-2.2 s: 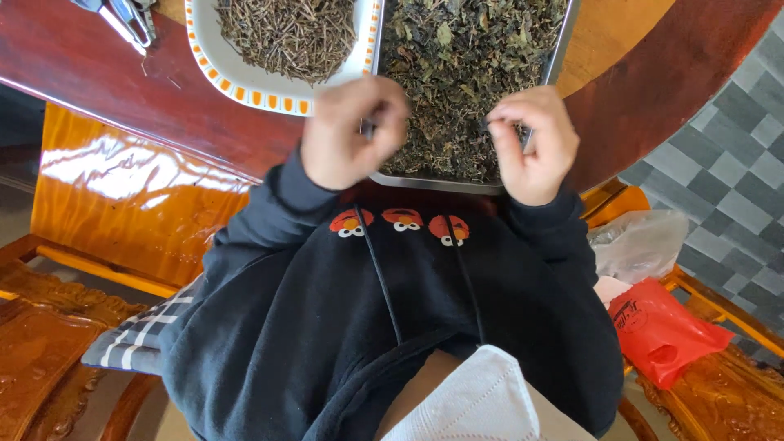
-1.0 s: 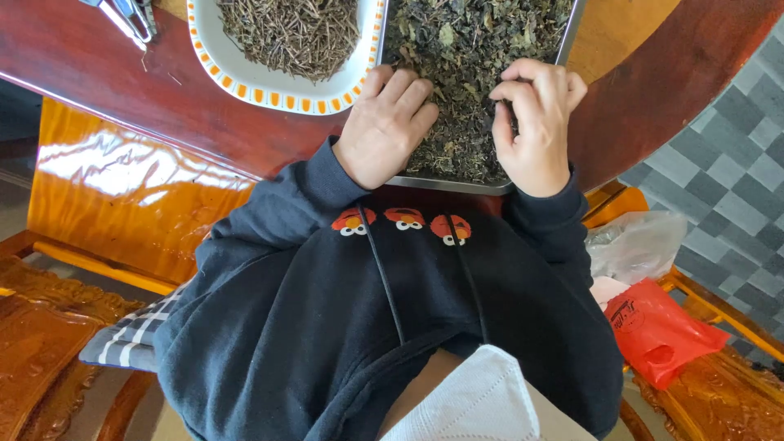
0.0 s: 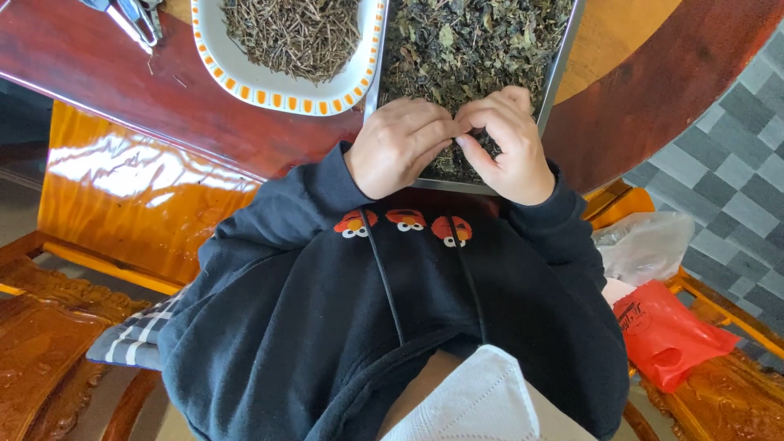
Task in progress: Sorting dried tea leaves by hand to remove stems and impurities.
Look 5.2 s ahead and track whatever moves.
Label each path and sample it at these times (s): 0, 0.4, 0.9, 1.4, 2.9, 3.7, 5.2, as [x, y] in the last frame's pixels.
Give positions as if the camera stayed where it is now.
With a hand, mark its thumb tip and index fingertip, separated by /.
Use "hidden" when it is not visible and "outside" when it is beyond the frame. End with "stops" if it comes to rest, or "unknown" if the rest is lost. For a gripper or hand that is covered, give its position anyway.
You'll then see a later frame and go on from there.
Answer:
thin tea stem: hidden hidden [452, 120] [441, 127] [441, 136] hidden hidden
left hand: [454, 130]/[458, 131] [438, 122]/[435, 130] [430, 119]/[443, 117] [437, 125]/[440, 127] [448, 144]/[457, 134] [379, 70]/[385, 60] [444, 128]/[445, 109]
right hand: [459, 133]/[460, 133] [495, 101]/[495, 97] [476, 115]/[471, 120] [474, 117]/[474, 124] [457, 129]/[456, 135] [438, 139]/[438, 123] [458, 118]/[461, 119]

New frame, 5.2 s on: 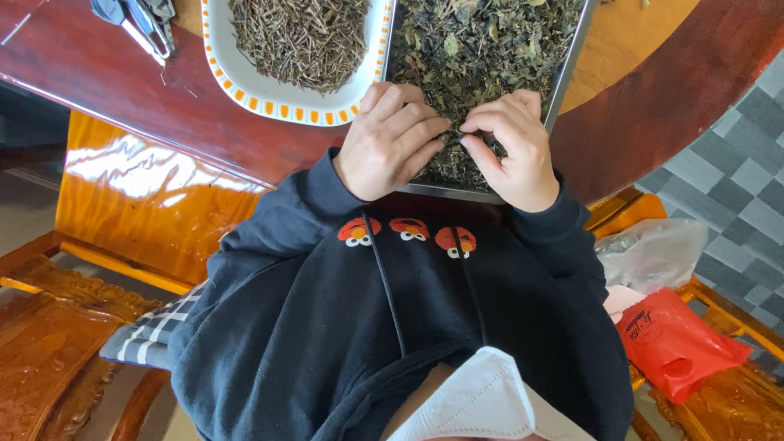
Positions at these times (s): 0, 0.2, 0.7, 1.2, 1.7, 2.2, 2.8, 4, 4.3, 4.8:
left hand: [448, 138]/[450, 119] [449, 141]/[450, 124] [449, 132]/[434, 121] [440, 123]/[436, 123] [451, 135]/[442, 133] [442, 127]/[433, 130] [445, 126]/[434, 126] [345, 61]/[336, 35] [398, 102]/[403, 108] [398, 138]/[411, 105]
right hand: [463, 128]/[465, 129] [454, 135]/[460, 133] [465, 141]/[478, 145] [471, 118]/[472, 131] [455, 137]/[460, 142] [469, 121]/[460, 126] [463, 127]/[462, 138] [458, 126]/[466, 108] [484, 106]/[482, 116] [516, 157]/[534, 108]

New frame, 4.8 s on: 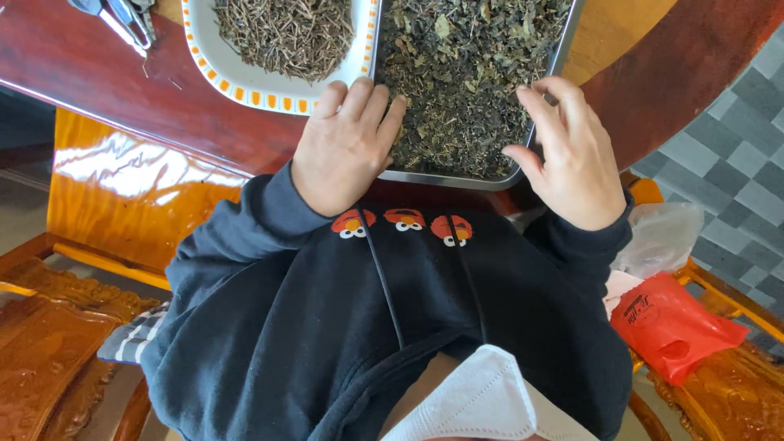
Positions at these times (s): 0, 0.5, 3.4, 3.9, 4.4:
left hand: [388, 129]/[401, 94] [420, 99]/[431, 72] [447, 67]/[471, 61] [482, 125]/[490, 117] [509, 140]/[489, 142]
right hand: [508, 145]/[525, 94] [496, 137]/[483, 73] unknown

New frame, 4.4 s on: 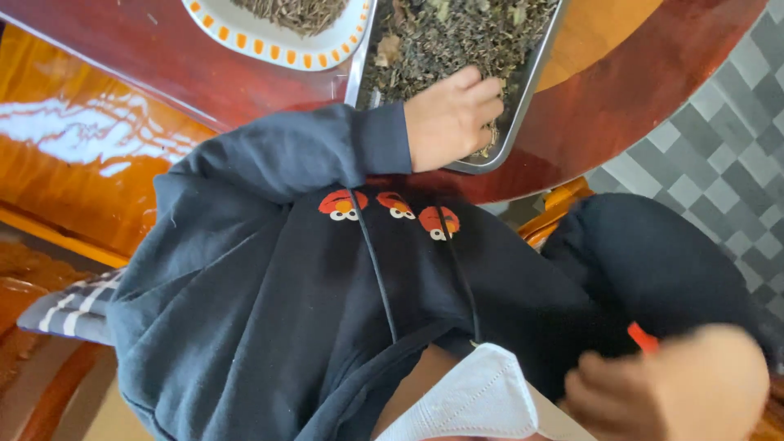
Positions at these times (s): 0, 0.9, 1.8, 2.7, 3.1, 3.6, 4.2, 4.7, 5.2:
left hand: [496, 134]/[477, 134] [421, 101]/[428, 89] [416, 119]/[421, 101] [417, 262]/[450, 256] [410, 378]/[418, 376] [386, 192]/[395, 194] [455, 111]/[457, 92] [454, 87]/[448, 91] [439, 79]/[437, 84]
right hand: outside [488, 120]/[490, 141] [451, 120]/[473, 97] [480, 68]/[479, 82] [480, 61]/[479, 74] [473, 70]/[486, 81] [488, 73]/[490, 82] [462, 91]/[464, 93] [464, 92]/[468, 99]

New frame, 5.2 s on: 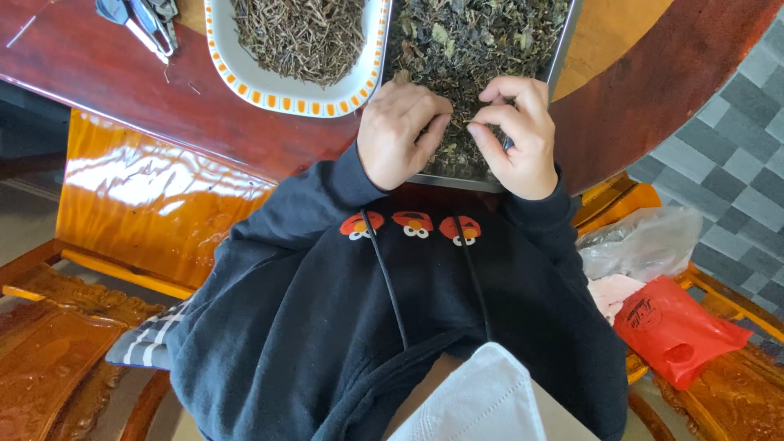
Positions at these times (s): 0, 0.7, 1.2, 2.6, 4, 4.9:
thin tea stem: hidden hidden hidden [443, 129] [425, 111] [430, 122]
left hand: [447, 109]/[446, 113] [354, 60]/[355, 49] [436, 120]/[441, 87] [440, 129]/[441, 129] [421, 113]/[419, 118] [426, 120]/[427, 126]
right hand: [473, 118]/[478, 123] [502, 98]/[503, 97] [499, 55]/[505, 53] [442, 128]/[443, 133] [482, 99]/[489, 105] [493, 83]/[493, 88]

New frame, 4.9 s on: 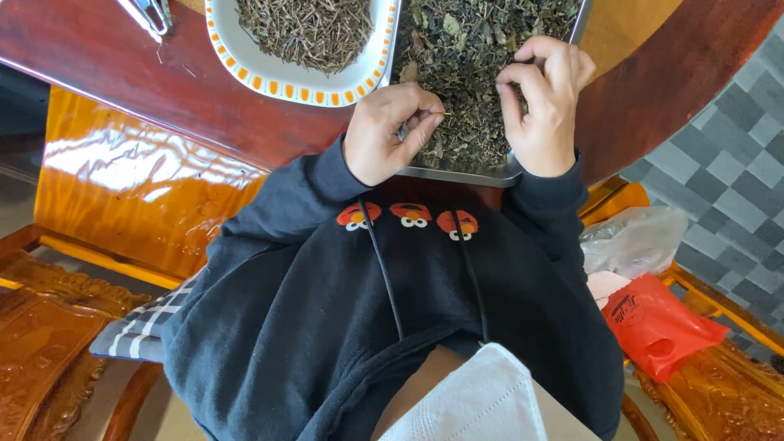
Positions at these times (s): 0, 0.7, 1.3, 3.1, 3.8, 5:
left hand: [437, 112]/[437, 119] [437, 113]/[436, 117] [442, 117]/[445, 116] outside [394, 52]/[416, 76] [470, 102]/[474, 99]
right hand: [505, 76]/[505, 81] [497, 92]/[499, 96] [473, 123]/[471, 124] [485, 112]/[482, 114] [492, 104]/[489, 94] [489, 97]/[489, 103]

